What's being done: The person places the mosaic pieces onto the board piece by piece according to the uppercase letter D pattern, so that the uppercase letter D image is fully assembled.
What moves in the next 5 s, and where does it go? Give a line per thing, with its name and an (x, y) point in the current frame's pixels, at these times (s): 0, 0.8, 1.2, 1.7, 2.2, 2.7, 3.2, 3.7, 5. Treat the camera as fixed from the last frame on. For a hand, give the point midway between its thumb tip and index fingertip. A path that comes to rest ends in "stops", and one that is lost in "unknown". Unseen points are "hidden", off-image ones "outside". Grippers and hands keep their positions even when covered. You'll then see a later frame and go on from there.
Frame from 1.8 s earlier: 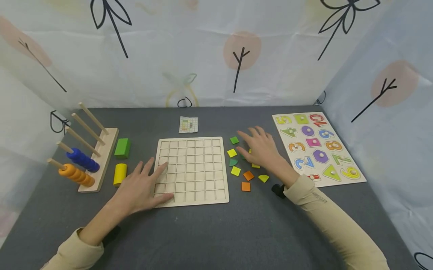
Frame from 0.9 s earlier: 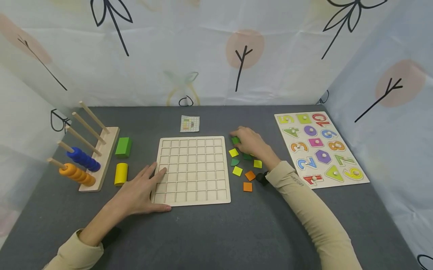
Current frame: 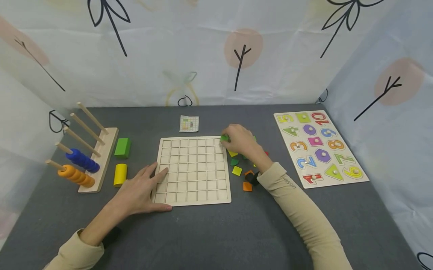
light green square tile: (225, 138) (184, 144) (176, 149) stops
right hand: (220, 140) (180, 146) (172, 150) (170, 152) (171, 153) (171, 153) (175, 149) (199, 139) (249, 141)

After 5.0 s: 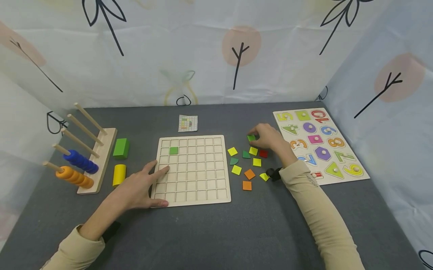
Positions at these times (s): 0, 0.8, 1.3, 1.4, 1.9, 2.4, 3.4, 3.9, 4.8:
light green square tile: (251, 138) (251, 139) (246, 138) (244, 138) (230, 137) (207, 139) (185, 148) stops
right hand: (248, 140) (247, 140) (241, 139) (239, 139) (225, 139) (202, 141) (179, 149) stops

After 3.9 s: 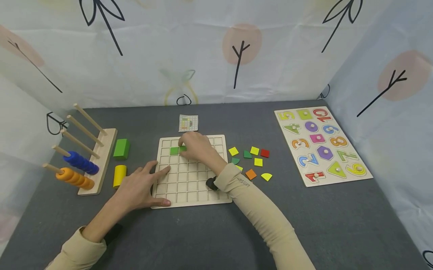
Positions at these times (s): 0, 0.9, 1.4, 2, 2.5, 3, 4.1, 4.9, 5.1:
right hand: (178, 149) (177, 151) (178, 152) (185, 149) (206, 145) (225, 149) (229, 154) (225, 150) (223, 150)

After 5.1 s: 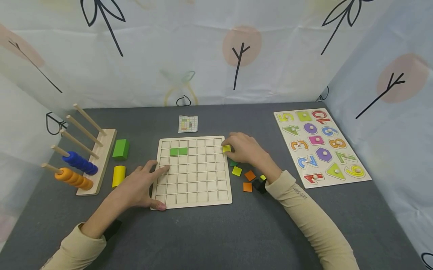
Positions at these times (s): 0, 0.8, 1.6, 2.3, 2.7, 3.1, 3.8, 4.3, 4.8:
yellow square tile: (227, 149) (207, 147) (193, 149) stops
right hand: (222, 151) (201, 148) (189, 150) (187, 151) (187, 152) (188, 153) (199, 151) (220, 150) (238, 153)

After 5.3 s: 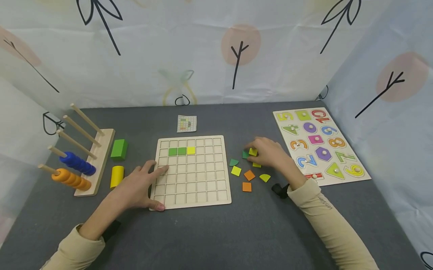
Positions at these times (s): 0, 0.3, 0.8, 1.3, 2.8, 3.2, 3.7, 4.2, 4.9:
dark green quarter-circle tile: (245, 155) (245, 155) (245, 154) (236, 152) (200, 156) stops
right hand: (245, 155) (242, 157) (240, 157) (234, 159) (196, 158) (197, 161) (198, 162) (196, 162) (215, 160)

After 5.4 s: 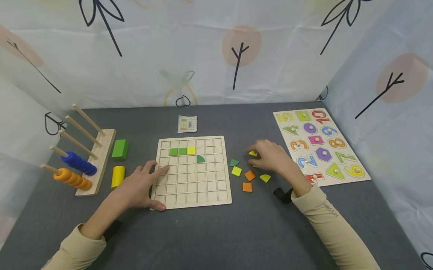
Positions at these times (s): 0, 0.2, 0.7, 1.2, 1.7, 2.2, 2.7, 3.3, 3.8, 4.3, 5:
red square tile: (263, 154) (263, 154) (264, 155) (264, 155) (253, 151) (235, 151) (216, 158) (203, 166) stops
right hand: (246, 159) (256, 157) (261, 157) (262, 156) (252, 153) (233, 154) (214, 160) (202, 168) stops

